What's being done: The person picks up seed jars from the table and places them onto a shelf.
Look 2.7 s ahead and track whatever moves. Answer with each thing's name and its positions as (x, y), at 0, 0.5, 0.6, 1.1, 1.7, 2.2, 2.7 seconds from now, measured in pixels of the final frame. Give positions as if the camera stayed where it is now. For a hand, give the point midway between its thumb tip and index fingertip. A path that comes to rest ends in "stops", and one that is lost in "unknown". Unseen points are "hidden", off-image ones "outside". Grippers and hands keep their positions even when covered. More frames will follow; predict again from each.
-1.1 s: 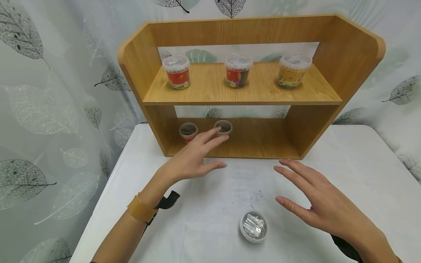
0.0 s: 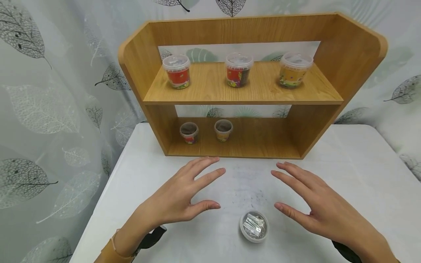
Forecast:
small seed jar with clear lid and foil packet: (254, 226) (254, 226) (254, 226) (253, 226) (264, 179) (268, 132) (270, 129)
right hand: (275, 192) (252, 222) (250, 226) (246, 231) (257, 180) (264, 131) (267, 127)

